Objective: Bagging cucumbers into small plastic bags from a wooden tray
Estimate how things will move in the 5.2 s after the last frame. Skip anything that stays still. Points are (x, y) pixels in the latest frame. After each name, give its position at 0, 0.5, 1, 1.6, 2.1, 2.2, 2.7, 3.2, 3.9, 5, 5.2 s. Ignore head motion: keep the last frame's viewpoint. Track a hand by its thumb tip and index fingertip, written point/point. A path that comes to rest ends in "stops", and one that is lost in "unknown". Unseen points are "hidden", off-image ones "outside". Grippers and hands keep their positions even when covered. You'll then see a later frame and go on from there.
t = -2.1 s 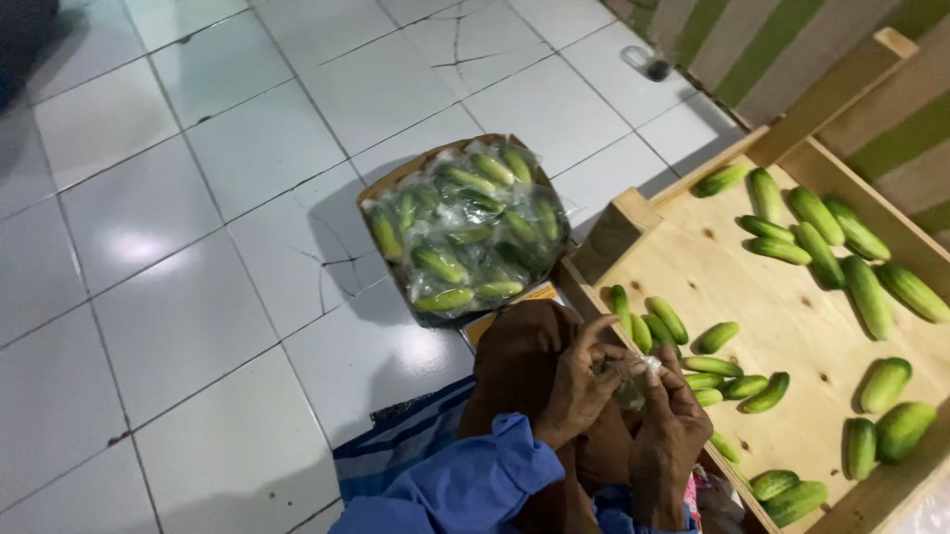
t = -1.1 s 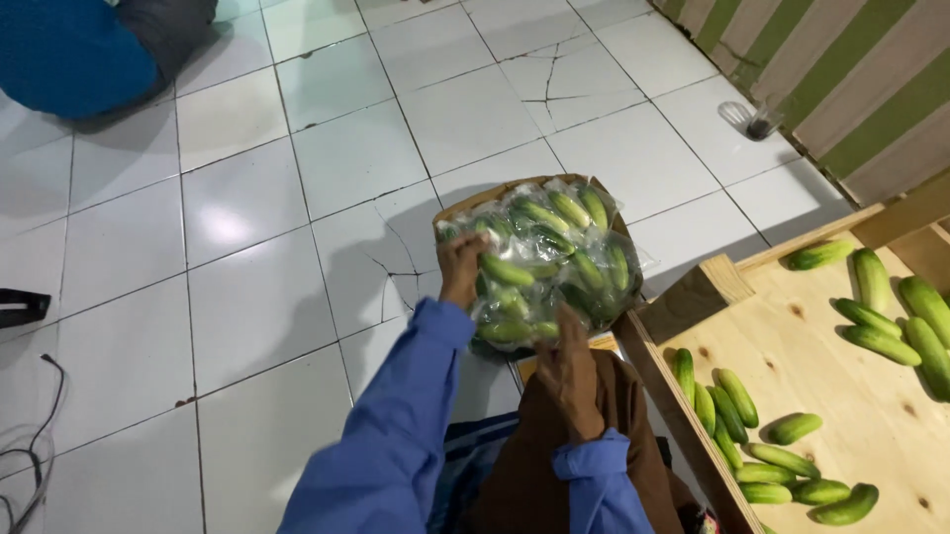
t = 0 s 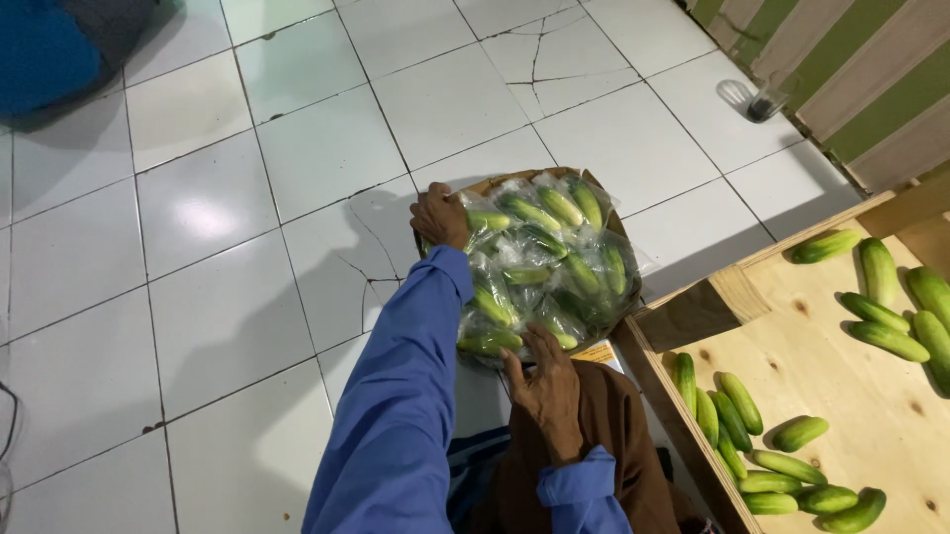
small pale-tipped cucumber: (769, 484) (769, 484) (769, 484) (769, 484) (769, 484) (769, 484) (771, 500) (777, 511) (773, 511) (789, 513) (795, 509)
left hand: (452, 198)/(451, 198) (441, 193)/(446, 191) (482, 249)/(490, 237) (681, 403)/(693, 397) (781, 525)/(788, 510) (766, 522)/(777, 501) (772, 518)/(778, 506) (783, 522)/(794, 511) (779, 520)/(784, 511) (780, 521)/(793, 508) (791, 523)/(801, 504)
right hand: (500, 353)/(520, 337) (502, 351)/(521, 336) (540, 355)/(558, 328) (684, 439)/(700, 416) outside/(817, 510) (775, 533)/(811, 502) (745, 510)/(766, 477) (754, 512)/(781, 489) (760, 511)/(776, 490) (785, 523)/(804, 504) (805, 530)/(818, 511)

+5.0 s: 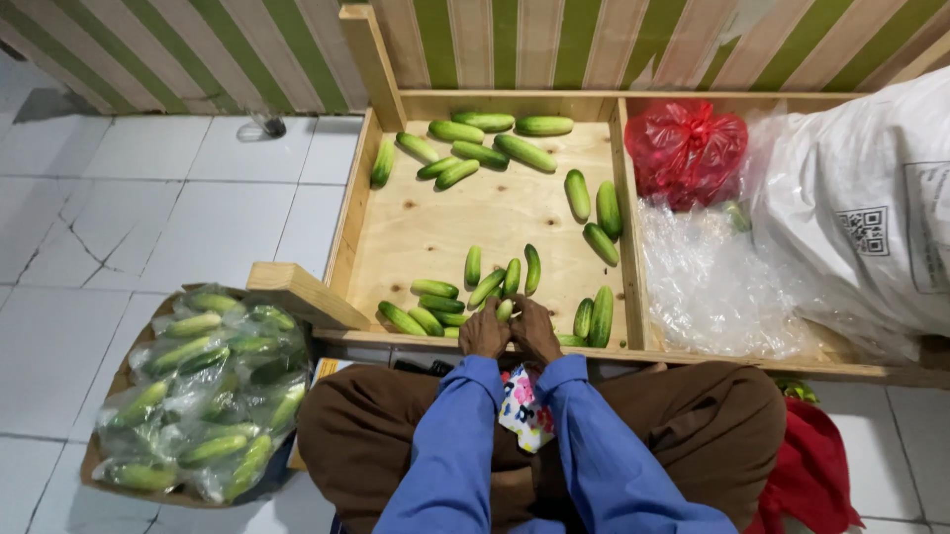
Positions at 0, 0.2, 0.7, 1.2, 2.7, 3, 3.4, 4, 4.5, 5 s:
small pale-tipped cucumber: (505, 311) (501, 307) (494, 300) (473, 327) (531, 385) (518, 379) (529, 376) (487, 341) (550, 319) (623, 323)
colorful floral cloth: (524, 408) (524, 408) (515, 400) (543, 391) (550, 362) (524, 411) (505, 434) (528, 386) (554, 422) (554, 422)
left hand: (499, 323)/(499, 308) (501, 317)/(495, 303) (501, 308)/(484, 288) (459, 320)/(461, 305) (513, 368)/(527, 357) (501, 367)/(511, 359) (518, 364)/(547, 371) (472, 317)/(491, 331) (565, 297)/(558, 311) (647, 299)/(641, 313)
right hand: (511, 317)/(506, 297) (516, 310)/(510, 294) (492, 400)/(514, 371) (541, 395)/(544, 378) (554, 352)/(555, 328) (527, 372)/(511, 368) (532, 370)/(536, 420) (504, 430)/(509, 390) (658, 356)/(684, 318) (674, 332)/(692, 307)

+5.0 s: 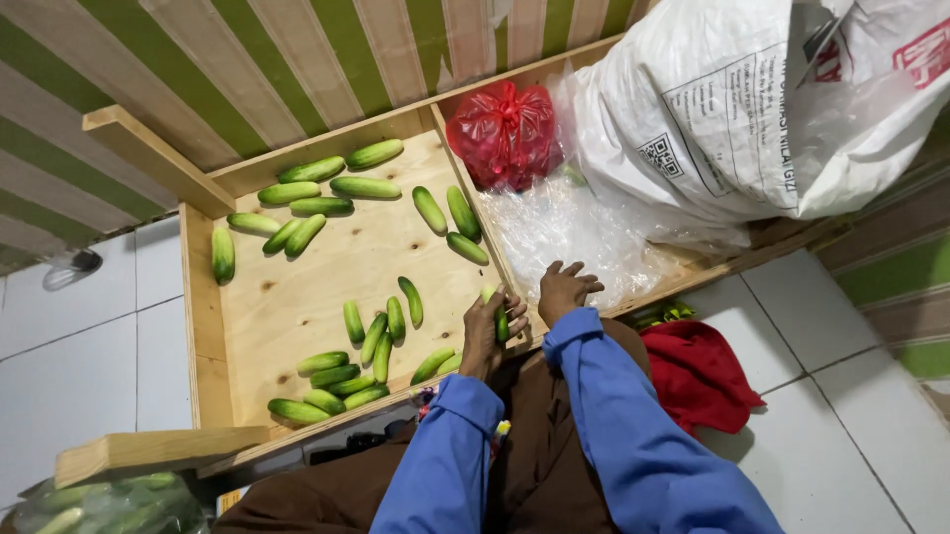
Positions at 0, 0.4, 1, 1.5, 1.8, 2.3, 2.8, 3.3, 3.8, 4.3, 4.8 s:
small pale-tipped cucumber: (496, 313) (490, 312) (429, 304) (387, 329) (363, 347) (374, 363) (415, 346) (427, 356) (428, 365) (434, 370) (440, 362)
small clear plastic bag: hidden (552, 262) (447, 287) (412, 311) (389, 328) (373, 330) (356, 327) (359, 359) (370, 380) (383, 386) (391, 393)
left hand: (504, 284)/(508, 298) (494, 283)/(503, 291) (421, 280)/(428, 273) (384, 308)/(382, 307) (365, 322)/(359, 318) (371, 349)/(367, 336) (356, 341)/(344, 335) (352, 367)/(348, 366) (387, 407)/(379, 399) (404, 407)/(397, 404) (390, 402)/(394, 420)
right hand: (555, 295)/(563, 266) (547, 282)/(546, 283) (498, 337)/(475, 332) (479, 351)/(456, 343) (439, 374)/(429, 339) (398, 379)/(390, 357) (421, 362)/(412, 342) (419, 375)/(415, 356) (413, 388)/(419, 367) (414, 392)/(429, 376) (425, 383)/(438, 371)

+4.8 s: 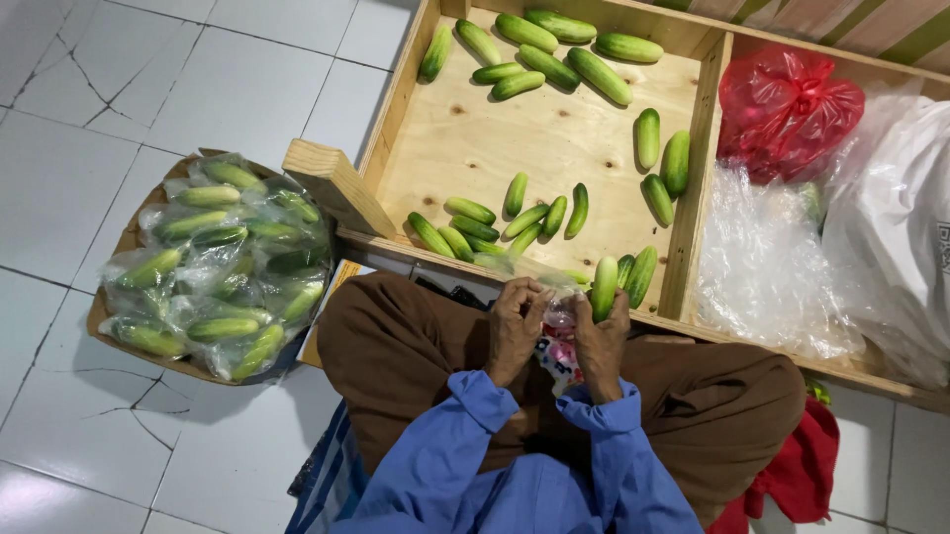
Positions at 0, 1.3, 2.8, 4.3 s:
small pale-tipped cucumber: (604, 288) (570, 343) (565, 327) (578, 319)
small clear plastic bag: (546, 283) (561, 274) (571, 327) (581, 312)
left hand: (549, 291)/(538, 308) (556, 307)/(554, 300) (554, 372)/(569, 359) (561, 286)/(585, 266)
right hand: (579, 296)/(594, 294) (568, 364)/(579, 336) (578, 371)/(590, 377) (613, 352)/(605, 330)

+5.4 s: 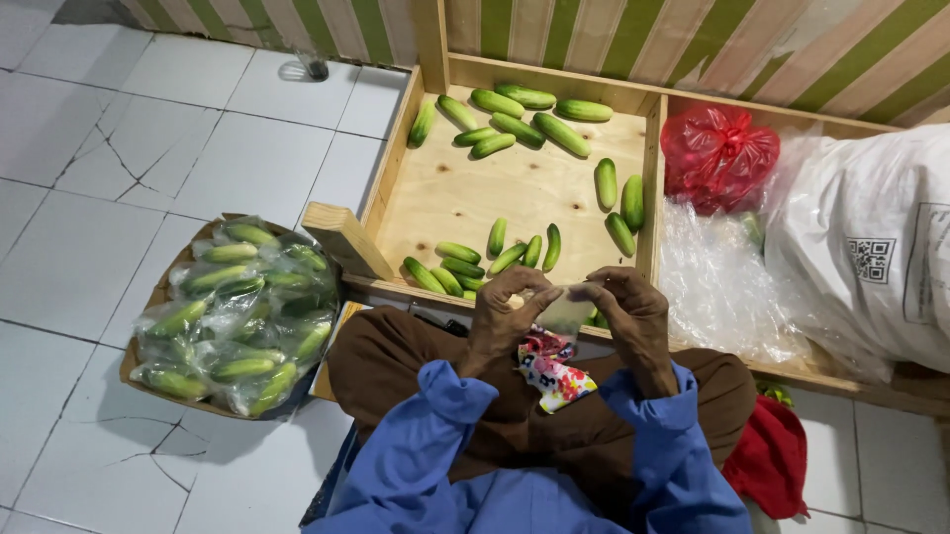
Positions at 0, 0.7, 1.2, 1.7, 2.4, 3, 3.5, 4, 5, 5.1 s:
small pale-tipped cucumber: (561, 322) (544, 324) (557, 328) (547, 336) (532, 353) (539, 362) (527, 330) (529, 265) (515, 297) (513, 296)
small clear plastic bag: (563, 310) (546, 312) (559, 318) (548, 324) (540, 339) (542, 348) (533, 317) (529, 278) (515, 309) (513, 309)
left hand: (565, 290)/(555, 287) (571, 287)/(554, 269) (567, 284)/(562, 281) (563, 287)/(558, 279) (564, 305)/(566, 288) (565, 304)/(563, 306) (556, 286)/(558, 274) (524, 298)/(546, 311) (523, 335)/(518, 337) (518, 331)/(517, 330)
right hand: (587, 287)/(588, 277) (562, 304)/(567, 286) (572, 287)/(574, 275) (565, 304)/(571, 296) (564, 305)/(569, 295) (566, 311)/(564, 299) (552, 287)/(561, 276) (546, 301)/(543, 297) (533, 354)/(534, 350) (534, 350)/(532, 345)

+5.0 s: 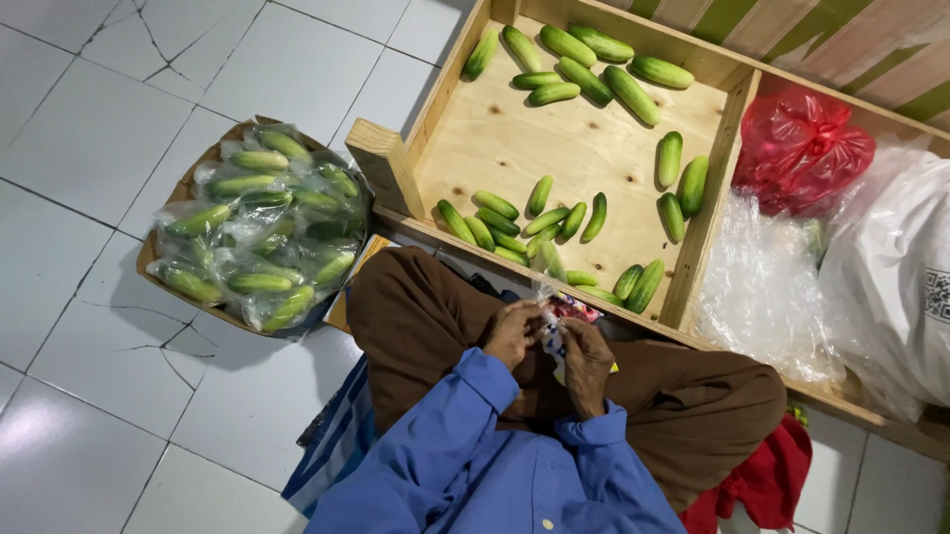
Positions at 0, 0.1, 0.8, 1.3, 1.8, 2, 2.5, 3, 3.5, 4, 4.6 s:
small pale-tipped cucumber: (551, 263) (549, 262) (543, 258) (539, 262) (549, 281) (558, 284) (541, 278) (534, 277) (540, 269) (534, 265) (522, 273)
small clear plastic bag: (548, 276) (546, 275) (544, 266) (540, 270) (549, 275) (557, 275) (541, 270) (535, 269) (541, 261) (537, 255) (524, 263)
left hand: (548, 303)/(543, 304) (545, 298)/(543, 297) (545, 274)/(549, 270) (544, 268)/(543, 262) (550, 261)/(548, 253) (559, 268)/(558, 257) (540, 248)/(537, 247) (533, 241)/(540, 252) (541, 238)/(549, 243) (535, 229)/(547, 231) (527, 235)/(522, 224)
right hand: (560, 326)/(562, 322) (563, 322)/(562, 317) (553, 275)/(556, 271) (554, 272)/(550, 263) (556, 263)/(556, 263) (550, 260)/(551, 274) (538, 270)/(542, 246) (542, 254)/(539, 245) (545, 241)/(543, 241) (534, 254)/(543, 232) (528, 254)/(537, 232)

